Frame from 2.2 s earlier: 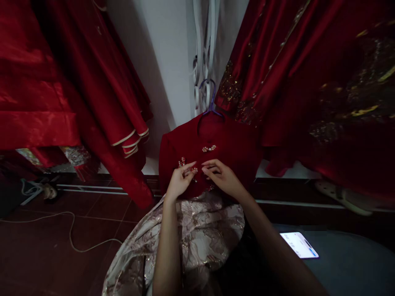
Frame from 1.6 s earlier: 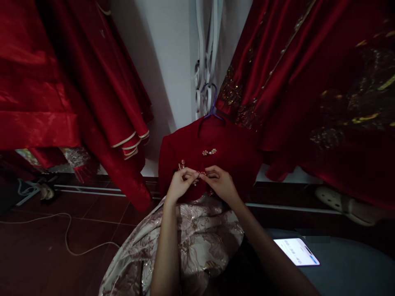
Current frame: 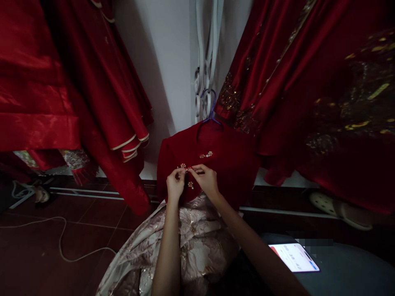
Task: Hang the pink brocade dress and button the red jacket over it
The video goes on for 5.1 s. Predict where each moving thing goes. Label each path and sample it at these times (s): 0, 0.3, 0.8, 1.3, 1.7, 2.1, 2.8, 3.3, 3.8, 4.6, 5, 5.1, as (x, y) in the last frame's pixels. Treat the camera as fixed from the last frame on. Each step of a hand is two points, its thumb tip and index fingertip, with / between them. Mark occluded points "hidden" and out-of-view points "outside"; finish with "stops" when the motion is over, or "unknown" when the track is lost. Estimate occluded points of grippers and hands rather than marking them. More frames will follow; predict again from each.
left hand: (186, 172)/(186, 170) (188, 171)/(188, 168) (187, 171)/(187, 167) (184, 173)/(184, 169) (184, 186)/(190, 181) (187, 191)/(194, 187) (190, 192)/(193, 190) (188, 193)/(192, 190) (192, 191)/(193, 190) (187, 192)/(188, 188) (190, 194)/(190, 189) (192, 196)/(192, 189)
right hand: (192, 170)/(191, 169) (192, 169)/(192, 168) (192, 169)/(192, 168) (190, 170)/(195, 170) (209, 186)/(208, 189) (205, 199)/(205, 200) (205, 194)/(208, 193) (201, 189)/(204, 188) (197, 189)/(199, 188) (203, 187)/(203, 183) (210, 181)/(209, 181) (208, 181)/(208, 182)

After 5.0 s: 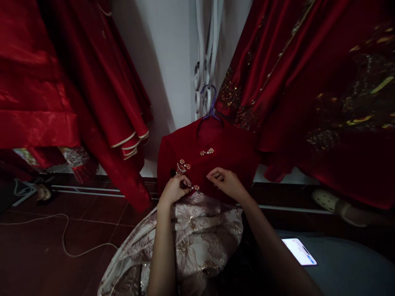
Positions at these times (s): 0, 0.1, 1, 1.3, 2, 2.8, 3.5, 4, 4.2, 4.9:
red jacket with jeweled clasps: (209, 160) (208, 160) (208, 159) (208, 159) (209, 160) (209, 160) (212, 161) (212, 162) (213, 162) (212, 134)
left hand: (190, 191)/(190, 185) (192, 192)/(192, 186) (195, 189)/(192, 186) (194, 188)/(192, 186) (183, 168)/(185, 167) (189, 166)/(191, 166) (211, 153)/(210, 151) (209, 154)/(211, 153) (211, 153)/(214, 154) (167, 138)/(166, 133)
right hand: (210, 177)/(209, 178) (208, 178)/(208, 178) (200, 189)/(200, 186) (200, 189)/(200, 186) (207, 197)/(206, 193) (208, 197)/(207, 193) (215, 196)/(212, 192) (223, 173)/(220, 171) (220, 154)/(218, 148) (233, 135)/(239, 143)

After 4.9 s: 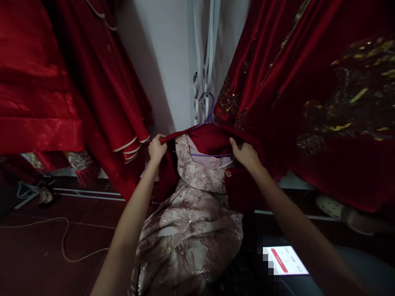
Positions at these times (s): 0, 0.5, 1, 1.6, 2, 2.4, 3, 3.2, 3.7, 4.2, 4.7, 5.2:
red jacket with jeweled clasps: (209, 140) (163, 182) (174, 182) stops
pink brocade dress: (191, 229) (195, 221) (196, 222) (194, 224) (194, 228) (193, 228) (194, 227) (194, 229) (193, 230) (195, 224) stops
left hand: (166, 143)/(165, 138) (168, 177)/(167, 171) (185, 140)/(183, 143) (189, 172)/(188, 173) (217, 176)/(215, 174) (219, 179)/(218, 177) (218, 180)/(218, 178) (217, 182)/(216, 181) (220, 179)/(218, 179) (190, 158)/(191, 157) (168, 153)/(170, 152) (162, 157)/(162, 158)
right hand: (230, 141)/(237, 148) (256, 143)/(253, 145) (259, 148)/(261, 143) (244, 167)/(247, 162) (258, 163)/(263, 157) (274, 162)/(275, 153) (280, 161)/(283, 151) (272, 151)/(272, 141) (240, 138)/(236, 128) (239, 138)/(234, 138) stops

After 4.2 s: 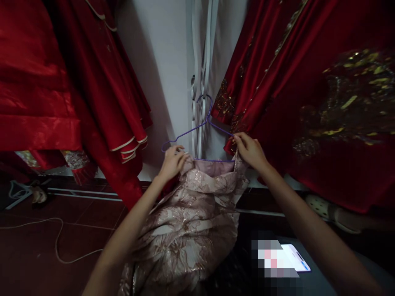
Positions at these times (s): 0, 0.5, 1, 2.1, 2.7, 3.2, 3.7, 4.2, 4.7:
red jacket with jeweled clasps: (169, 187) (169, 187) (169, 187) (169, 187) (159, 175) (166, 171) (175, 170) (170, 168) (182, 162)
pink brocade dress: (191, 224) (191, 225) (191, 223) (188, 224) (187, 224) (188, 225) (183, 240) stops
left hand: (188, 158)/(188, 158) (166, 153)/(168, 153) (160, 157)/(160, 158) (161, 151)/(165, 152) (163, 150)/(163, 153) (182, 134)/(181, 136) (195, 130)/(193, 130) (189, 134)/(185, 139) (185, 139)/(183, 138)
right hand: (236, 139)/(231, 140) (235, 139)/(231, 140) (236, 137)/(232, 139) (232, 139)/(228, 141) (231, 139)/(227, 141) (233, 144)/(227, 143) (215, 146)/(214, 156) unknown

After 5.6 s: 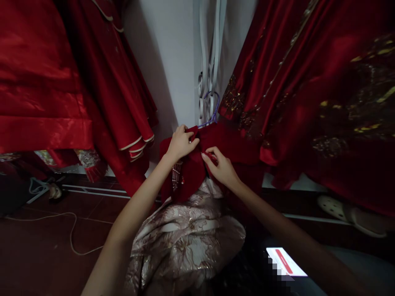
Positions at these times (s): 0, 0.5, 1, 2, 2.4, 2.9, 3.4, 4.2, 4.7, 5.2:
left hand: (198, 140)/(194, 140) (213, 167)/(212, 159) (207, 166)/(207, 164) (212, 169)/(212, 166) (214, 165)/(213, 164) (216, 178)/(215, 165) (200, 170)/(212, 171) (205, 180)/(204, 177) (204, 183)/(204, 179) (200, 185)/(201, 178)
right hand: (205, 159)/(206, 156) (216, 166)/(215, 158) (215, 167)/(214, 160) (217, 165)/(214, 158) (217, 165)/(215, 155) (219, 177)/(222, 167) (223, 186)/(217, 187) (218, 187)/(220, 170) (212, 183)/(213, 178) (205, 185)/(207, 179)

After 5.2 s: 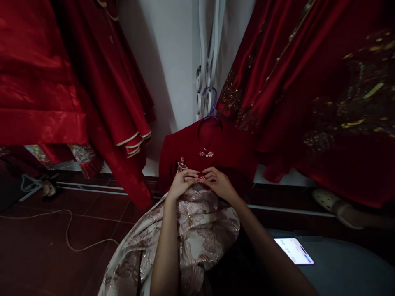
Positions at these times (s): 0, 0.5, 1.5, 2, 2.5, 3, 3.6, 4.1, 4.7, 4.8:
left hand: (197, 179)/(197, 173) (185, 170)/(182, 163) (188, 166)/(186, 163) (185, 168)/(184, 164) (186, 186)/(181, 181) (188, 181)/(185, 178) (198, 180)/(194, 177) (201, 180)/(199, 181) stops
right hand: (201, 180)/(203, 174) (206, 175)/(204, 170) (190, 163)/(190, 161) (195, 166)/(192, 165) (201, 186)/(202, 181) (204, 185)/(205, 183) (203, 177)/(203, 175) stops

